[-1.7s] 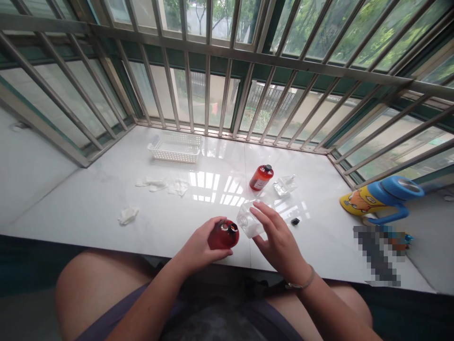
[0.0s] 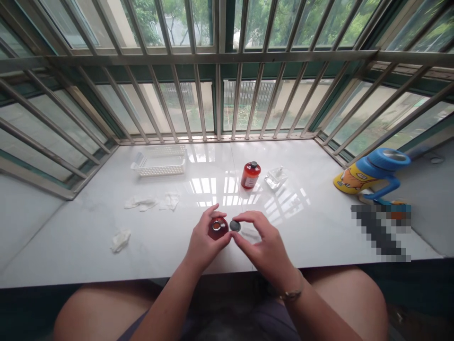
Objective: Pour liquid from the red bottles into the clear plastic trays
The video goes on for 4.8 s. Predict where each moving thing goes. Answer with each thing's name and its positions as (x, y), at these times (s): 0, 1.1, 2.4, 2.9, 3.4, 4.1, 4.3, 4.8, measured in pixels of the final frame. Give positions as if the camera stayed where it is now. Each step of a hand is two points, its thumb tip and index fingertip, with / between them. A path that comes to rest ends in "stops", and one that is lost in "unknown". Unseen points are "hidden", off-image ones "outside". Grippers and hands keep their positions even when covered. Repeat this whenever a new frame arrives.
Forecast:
black bottle cap: (235, 225) (217, 225) stops
left hand: (231, 233)/(219, 206) (229, 233)/(219, 207) (229, 235)/(219, 208) (168, 206)/(160, 194) (154, 201)/(153, 194) (150, 206)/(149, 195) (149, 206)/(150, 197) (149, 197)/(149, 192)
right hand: (237, 230)/(236, 220) (221, 240)/(232, 219) (221, 245)/(227, 218) (254, 261)/(256, 241) (261, 264)/(260, 248) (248, 262)/(244, 252) (250, 264)/(246, 254) (253, 262)/(249, 254)

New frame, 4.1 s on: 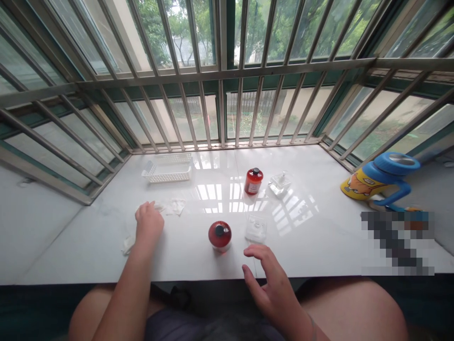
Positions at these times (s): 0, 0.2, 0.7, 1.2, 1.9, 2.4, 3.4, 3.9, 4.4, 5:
clear square plastic container: (256, 230) (256, 230) (256, 230) (256, 230) (263, 241) (258, 255) (250, 271) (245, 269) (245, 273) (247, 278)
white pump top: hidden hidden hidden (220, 221) (252, 229) (251, 240) (251, 263) (249, 262) (251, 266) (253, 273)
left hand: (158, 211)/(157, 201) (157, 211)/(158, 202) (158, 202)/(158, 198) (223, 229)/(215, 216) (255, 236)/(250, 226) (253, 248)/(249, 237) (254, 293)/(239, 245) (250, 289)/(234, 248) (250, 288)/(236, 250) (246, 281)/(236, 257)
right hand: (250, 267)/(246, 256) (252, 269)/(248, 259) (255, 267)/(250, 258) (260, 257)/(260, 243) (255, 248)/(266, 223) (253, 265)/(262, 234) (251, 296)/(263, 244) (272, 296)/(266, 244) (257, 278)/(266, 245) (248, 286)/(265, 266)

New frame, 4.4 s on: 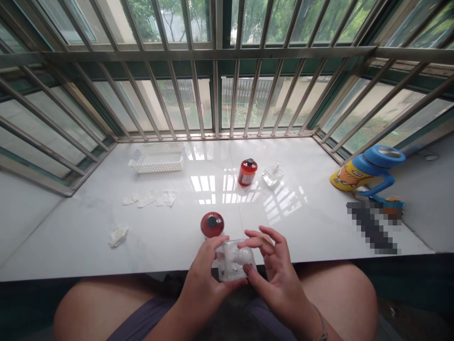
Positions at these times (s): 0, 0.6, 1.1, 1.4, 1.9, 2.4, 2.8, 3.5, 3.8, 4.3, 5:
red bottle: (212, 225) (212, 225) (212, 225) (212, 225) (212, 225) (223, 243) (268, 270) (258, 274) (256, 281) (270, 294) (257, 294)
black bottle cap: (211, 222) (211, 222) (211, 222) (211, 222) (211, 222) (227, 241) (277, 274) (265, 279) (264, 286) (280, 304) (263, 303)
clear square plastic container: (236, 262) (238, 266) (287, 228) (302, 225) stops
white pump top: (243, 256) (244, 262) (291, 222) (311, 220) stops
crumpled white tissue: (167, 199) (167, 199) (167, 199) (169, 198) (173, 200) (199, 217) (232, 220) (195, 230) (220, 221) (262, 196) (159, 214)
left hand: (241, 276)/(228, 240) (237, 270)/(228, 247) (205, 239)/(195, 220) (170, 207)/(168, 203) (175, 204)/(174, 206) (196, 223)/(197, 214) (222, 227)/(232, 217) (181, 246)/(197, 230) (211, 236)/(224, 222) (271, 209)/(271, 201) (164, 220)/(160, 212)
right hand: (248, 266)/(258, 235) (239, 275)/(256, 255) (285, 223)/(302, 211) (304, 218)/(323, 211) (248, 243)/(263, 216) (219, 256)/(231, 226) (261, 284)/(278, 255) (252, 292)/(267, 260) (251, 298)/(266, 265) (264, 311)/(282, 277) (253, 311)/(267, 276)

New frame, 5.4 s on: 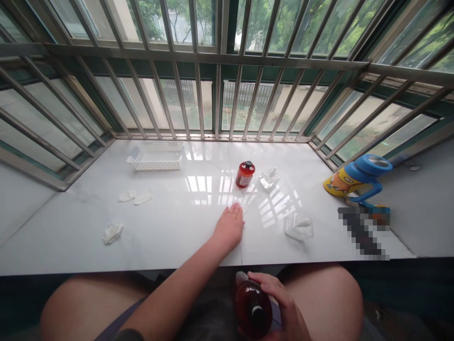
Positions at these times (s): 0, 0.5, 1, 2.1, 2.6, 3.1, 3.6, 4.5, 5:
red bottle: (251, 305) (255, 305) (251, 230) (250, 203) (250, 203) (250, 203) (250, 203) (246, 186) (245, 181)
red bottle: (245, 175) (245, 175) (245, 175) (247, 172) (177, 199) (147, 217) (153, 212) stops
black bottle cap: (258, 316) (261, 317) (255, 225) (257, 192) (257, 192) (257, 192) (253, 185) (246, 173) (249, 171)
black bottle cap: (248, 164) (248, 164) (248, 164) (249, 163) (172, 192) (136, 212) (142, 205) (146, 202) (145, 202)
clear square plastic container: (269, 180) (269, 180) (269, 180) (269, 180) (269, 180) (252, 177) (207, 203) (201, 213) (201, 213)
crumpled white tissue: (236, 204) (207, 195) (140, 221) (132, 221) stops
left hand: (242, 221)/(242, 209) (212, 206)/(213, 197) (143, 227)/(140, 218) (256, 179)/(250, 160) (184, 202)/(176, 185) (156, 216)/(141, 202) (163, 210)/(146, 198) stops
right hand: (247, 329)/(263, 288) (252, 326)/(267, 289) (244, 239)/(260, 219) (282, 228)/(290, 211) (286, 185)/(288, 176) (250, 170)/(253, 167) (207, 205)/(200, 193) (243, 193)/(243, 177) (239, 186)/(245, 176)

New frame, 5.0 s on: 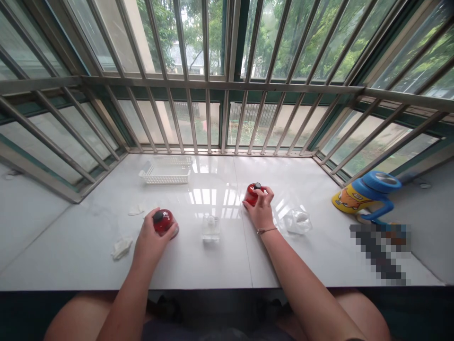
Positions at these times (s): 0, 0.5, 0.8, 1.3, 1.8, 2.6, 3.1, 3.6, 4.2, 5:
red bottle: (253, 196) (246, 185) stops
red bottle: (165, 224) (170, 224) (173, 221) (193, 229) (193, 227) (193, 228) (192, 227) (193, 227) (205, 226) (205, 226)
black bottle cap: (257, 187) (249, 175) stops
black bottle cap: (158, 217) (163, 217) (166, 214) (187, 220) (188, 220) (189, 219) (188, 219) (188, 219) (188, 214) (189, 242)
clear square plastic container: (297, 222) (297, 222) (294, 215) (280, 197) stops
clear square plastic container: (211, 229) (211, 229) (211, 229) (211, 229) (217, 230) (288, 232) stops
white pump top: (302, 217) (302, 217) (297, 210) (283, 192) stops
crumpled white tissue: (147, 236) (147, 236) (147, 236) (147, 236) (147, 236) (147, 236) (147, 236) (147, 236) (147, 236) (161, 237)
left hand: (175, 223)/(159, 209) (183, 226)/(162, 210) (179, 214)/(168, 201) (190, 220)/(194, 216) (192, 219)/(193, 217) (195, 219)/(188, 216) (197, 220)/(188, 215) (197, 222)/(191, 207) (192, 217)/(187, 211) (160, 240)/(158, 233)
right hand: (247, 201)/(253, 191) (269, 230)/(271, 216) (284, 232)/(291, 215) (247, 220)/(249, 206) (209, 239)/(215, 218) (280, 229)/(291, 220) stops

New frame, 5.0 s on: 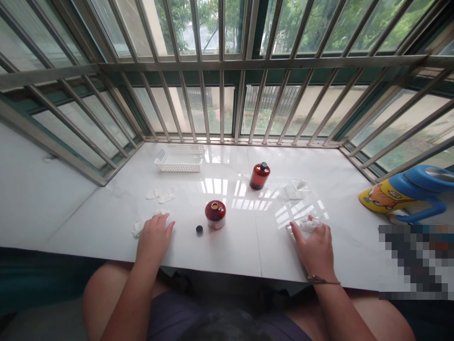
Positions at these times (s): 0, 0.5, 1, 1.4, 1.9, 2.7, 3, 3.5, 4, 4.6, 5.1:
clear square plastic container: (305, 227) (305, 226) (304, 227) (304, 226) (304, 226) (306, 226) (304, 227) (264, 237) (264, 239) (262, 238) (261, 237)
crumpled white tissue: (173, 221) (181, 221) (259, 235) (265, 219) (265, 195) (238, 266) (171, 221) (161, 219) stops
left hand: (173, 223)/(172, 217) (178, 223)/(176, 224) (264, 257)/(271, 245) (277, 250)/(275, 234) (275, 205)/(275, 196) (235, 277)/(248, 273) (178, 228)/(181, 216) (250, 257)/(258, 241) (264, 240)/(270, 232) (265, 251)/(256, 232) (268, 252)/(259, 228)
right hand: (293, 226)/(309, 216) (293, 225)/(309, 215) (294, 224)/(308, 214) (293, 224)/(310, 214) (293, 224)/(310, 213) (293, 224)/(308, 214) (291, 225)/(306, 215) (254, 241)/(264, 223) (258, 241)/(266, 225) (251, 242)/(266, 225) (252, 242)/(265, 226)

